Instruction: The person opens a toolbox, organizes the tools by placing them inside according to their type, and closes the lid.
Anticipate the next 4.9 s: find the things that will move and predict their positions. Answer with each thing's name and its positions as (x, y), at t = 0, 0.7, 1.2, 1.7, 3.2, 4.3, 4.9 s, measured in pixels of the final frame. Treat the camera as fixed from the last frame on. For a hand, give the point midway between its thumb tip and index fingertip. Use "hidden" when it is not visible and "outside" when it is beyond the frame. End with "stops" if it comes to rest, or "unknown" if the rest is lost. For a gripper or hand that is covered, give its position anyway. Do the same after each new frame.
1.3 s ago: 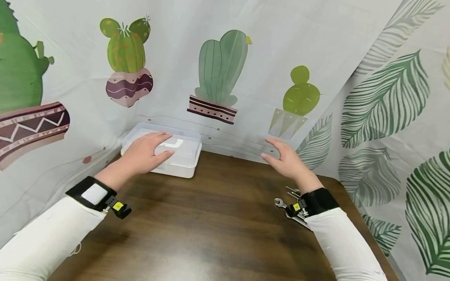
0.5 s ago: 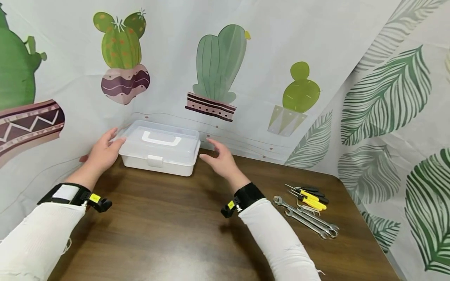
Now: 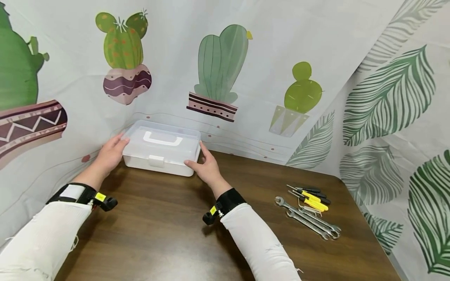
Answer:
white plastic toolbox with clear lid: (161, 149) (161, 149) (162, 150) (170, 152) (219, 177) (228, 183) (228, 183)
left hand: (124, 134) (124, 134) (123, 135) (133, 140) (182, 167) (190, 173) (190, 169)
right hand: (190, 151) (189, 152) (190, 153) (197, 157) (248, 188) (257, 198) (256, 195)

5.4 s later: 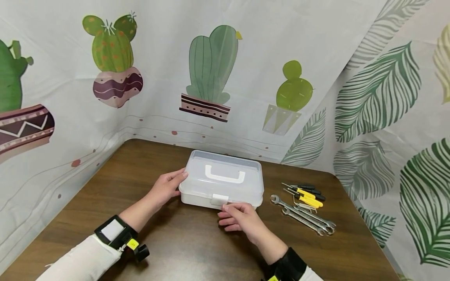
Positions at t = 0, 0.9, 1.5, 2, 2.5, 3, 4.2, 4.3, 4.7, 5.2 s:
right hand: (218, 208) (220, 203) (220, 203) (221, 203) (220, 204) (218, 208) (218, 221) (217, 223) (215, 220) (217, 224)

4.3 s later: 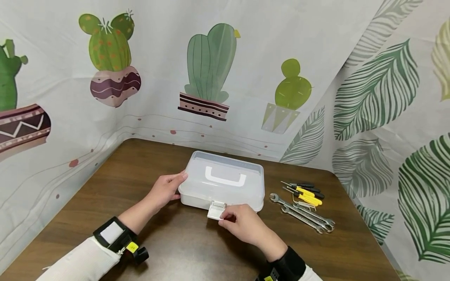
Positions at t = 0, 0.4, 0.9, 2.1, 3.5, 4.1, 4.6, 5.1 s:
left hand: (185, 174) (184, 174) (184, 174) (182, 171) (181, 182) (183, 183) stops
right hand: (217, 222) (215, 220) (216, 223) (251, 191) (251, 186) (256, 169) (259, 153) (259, 144)

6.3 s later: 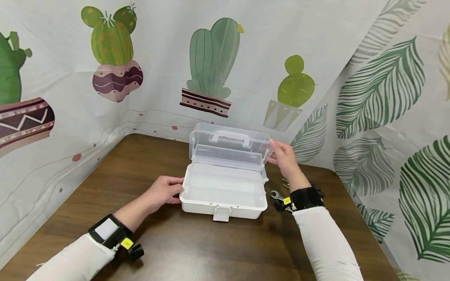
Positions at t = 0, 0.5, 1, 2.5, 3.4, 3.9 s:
white plastic toolbox with clear lid: (225, 184) (225, 187) (224, 190) (224, 196) stops
right hand: (266, 140) (263, 140) (257, 151) (258, 165) (300, 179) (298, 181)

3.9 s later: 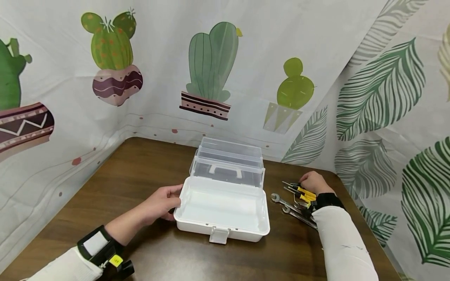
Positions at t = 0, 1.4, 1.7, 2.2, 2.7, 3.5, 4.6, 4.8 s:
small black-handled screwdriver: (300, 184) (292, 146) (274, 130) (241, 136) (230, 144) (231, 148) (235, 150) (235, 150)
right hand: (298, 184) (291, 148) (274, 132) (243, 138) (232, 145) (231, 147) (242, 145) (260, 147)

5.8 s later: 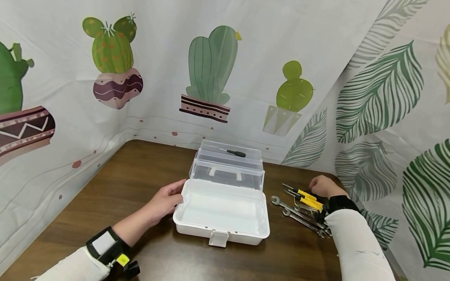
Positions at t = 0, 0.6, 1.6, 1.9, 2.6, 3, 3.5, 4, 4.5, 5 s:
small black-handled screwdriver: (309, 191) (307, 190) (307, 172) (303, 156) (258, 136) (237, 145) (232, 151) stops
right hand: (310, 190) (307, 191) (307, 177) (303, 160) (261, 139) (240, 146) (235, 151) stops

